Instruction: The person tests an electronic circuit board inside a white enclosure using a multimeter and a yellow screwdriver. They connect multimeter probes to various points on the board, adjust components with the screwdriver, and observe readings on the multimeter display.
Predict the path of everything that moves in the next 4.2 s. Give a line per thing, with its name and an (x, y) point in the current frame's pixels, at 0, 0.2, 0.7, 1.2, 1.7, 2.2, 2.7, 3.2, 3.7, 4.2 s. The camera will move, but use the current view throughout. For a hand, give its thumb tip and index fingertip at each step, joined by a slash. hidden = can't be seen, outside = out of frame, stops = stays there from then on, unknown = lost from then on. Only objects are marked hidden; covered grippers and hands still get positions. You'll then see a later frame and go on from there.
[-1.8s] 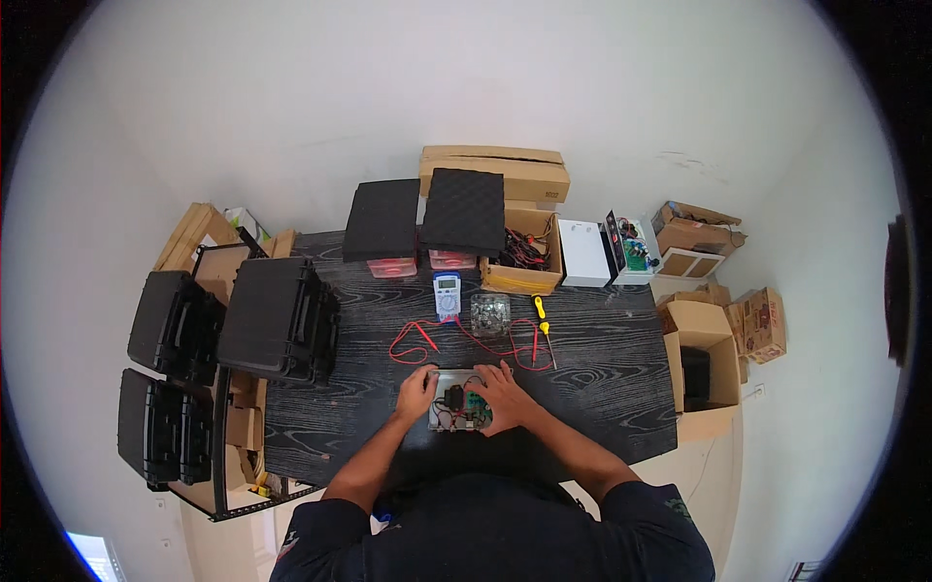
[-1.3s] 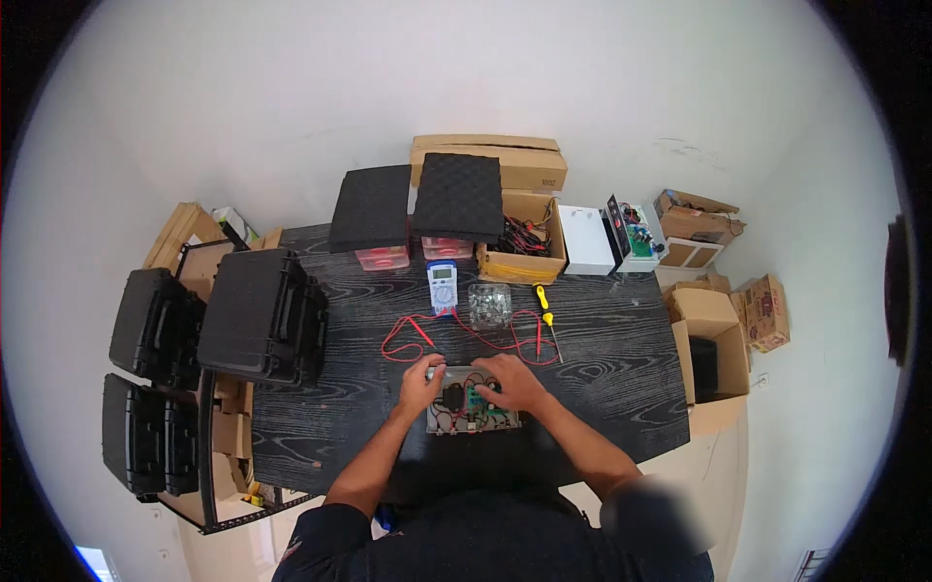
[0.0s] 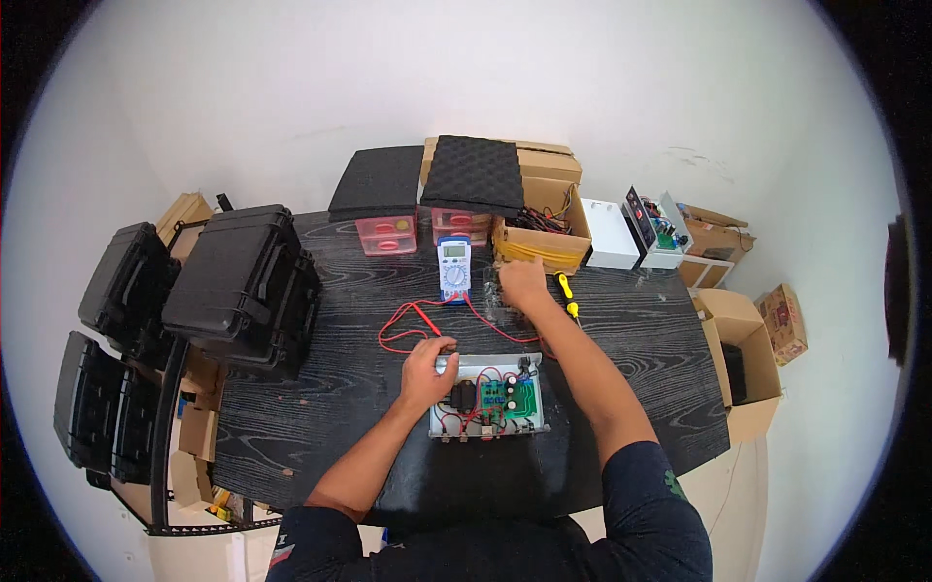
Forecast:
right hand: (507, 286)/(509, 280) (497, 289)/(502, 281) (454, 343)/(453, 343) (505, 284)/(503, 282) (505, 294)/(502, 294) (499, 292)/(497, 291) (500, 296)/(501, 292) (462, 344)/(457, 340) stops

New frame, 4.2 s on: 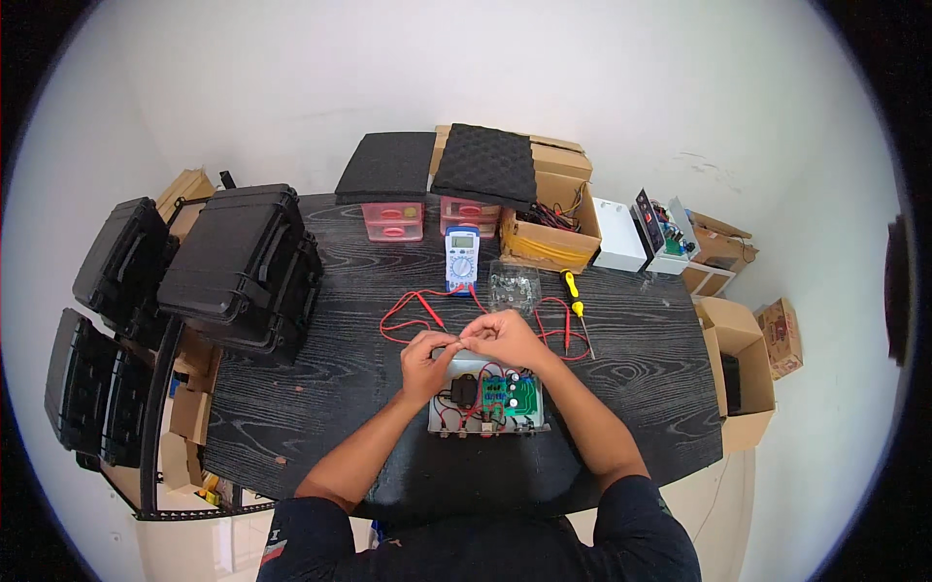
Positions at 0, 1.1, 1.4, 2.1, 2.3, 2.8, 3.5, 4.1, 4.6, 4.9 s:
white metal enclosure with circuit board: (488, 393) (488, 393) (488, 393) (488, 393) (488, 393) (487, 391) (483, 400) (472, 382) (472, 375) (502, 340)
left hand: (459, 344)/(453, 339) (468, 352)/(469, 344) (462, 374)/(461, 369) (452, 406)/(453, 377) (452, 410)/(453, 380) (459, 398)/(458, 361) (426, 449)/(446, 425) (497, 434)/(495, 418) (490, 424)/(494, 409) (500, 403)/(502, 382)
right hand: (464, 342)/(462, 339) (482, 342)/(474, 338) (492, 355)/(491, 340) (478, 391)/(473, 380) (478, 394)/(474, 383) (483, 439)/(471, 389) (508, 388)/(511, 342) (445, 368)/(435, 331) (542, 340)/(555, 308) (499, 418)/(530, 359)

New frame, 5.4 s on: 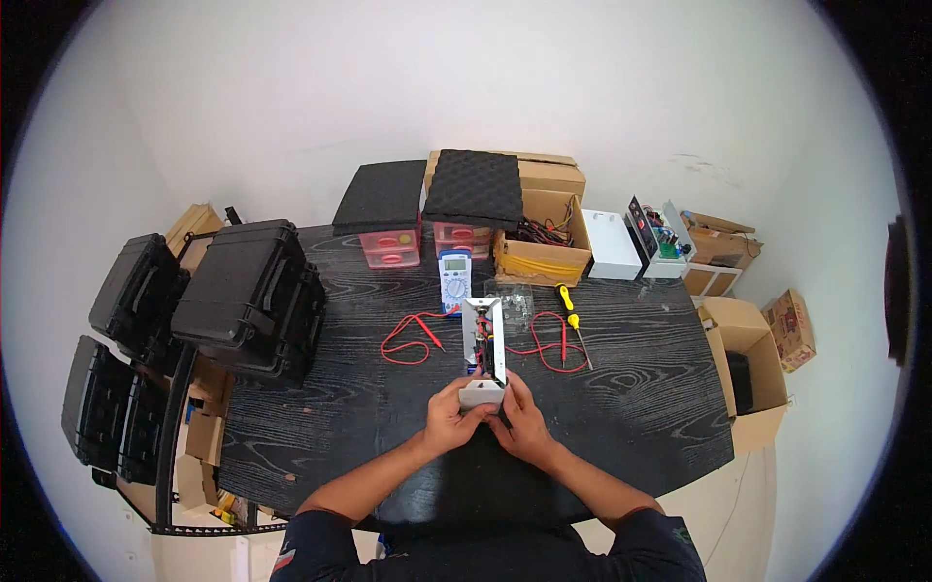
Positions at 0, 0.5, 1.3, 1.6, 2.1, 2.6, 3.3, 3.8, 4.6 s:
left hand: (492, 404)/(487, 385) (490, 410)/(481, 388) (490, 394)/(503, 368) stops
right hand: (487, 416)/(498, 381) (484, 418)/(498, 390) (509, 406)/(518, 367) (512, 298)/(512, 293) (509, 297)/(510, 295) (502, 301)/(507, 293) (504, 384)/(514, 371) (503, 385)/(515, 370) (503, 385)/(504, 376)

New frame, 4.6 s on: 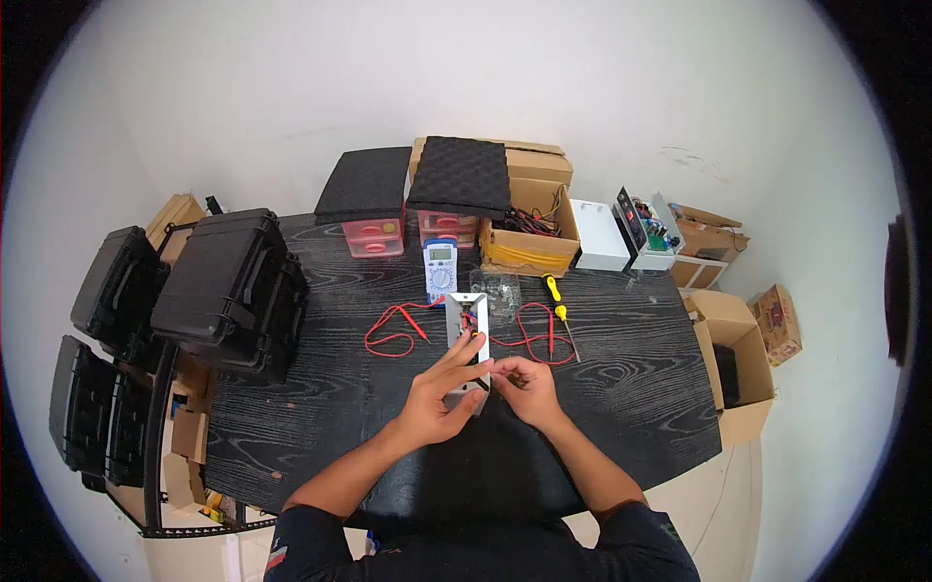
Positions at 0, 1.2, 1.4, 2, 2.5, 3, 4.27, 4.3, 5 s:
white metal enclosure with circuit board: (467, 352) (467, 352) (467, 352) (468, 352) (478, 353) (475, 387) (453, 391) stops
left hand: (480, 392)/(490, 361) (479, 391)/(491, 361) (480, 392)/(491, 361) (478, 391)/(491, 361) (469, 412)/(442, 305) (481, 432)/(496, 331) (480, 418)/(485, 342) (480, 407)/(481, 335) (462, 352)/(462, 343)
right hand: (490, 377)/(491, 369) (494, 392)/(493, 379) (494, 393)/(493, 377) (490, 378)/(493, 370) (502, 364)/(498, 352) (532, 298)/(530, 295) (483, 307)/(490, 285) (483, 305)/(489, 287) (508, 285)/(511, 287)

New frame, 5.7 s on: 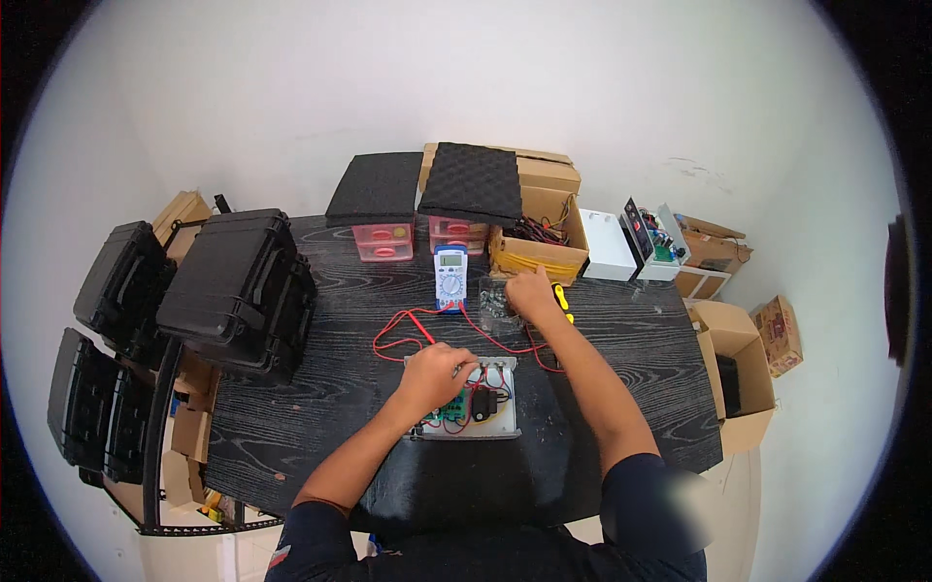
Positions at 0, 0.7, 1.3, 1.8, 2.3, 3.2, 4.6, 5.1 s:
right hand: (513, 292)/(515, 293) (506, 297)/(506, 299) (498, 303)/(500, 301) (488, 353)/(493, 341) (491, 355)/(488, 349) (488, 369)/(486, 364) (492, 363)/(489, 357) (494, 360)/(486, 360)

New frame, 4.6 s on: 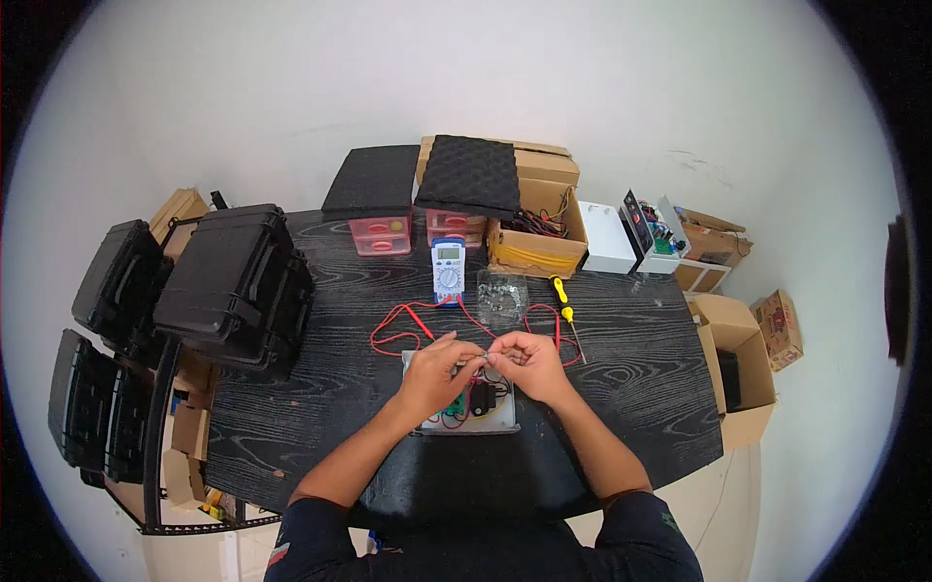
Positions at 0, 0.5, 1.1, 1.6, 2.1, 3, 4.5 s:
white metal enclosure with circuit board: (459, 391) (459, 391) (459, 391) (459, 391) (459, 391) (461, 391) (469, 364)
left hand: (478, 362)/(479, 355) (479, 368)/(479, 354) (472, 384)/(473, 377) (473, 388)/(476, 381) (469, 392)/(467, 386) (467, 435)/(476, 380) (458, 402)/(475, 334)
right hand: (490, 358)/(487, 351) (493, 354)/(484, 354) (499, 375)/(498, 365) (496, 392)/(494, 380) (492, 402)/(498, 385) (524, 364)/(531, 345) (487, 351)/(489, 346)

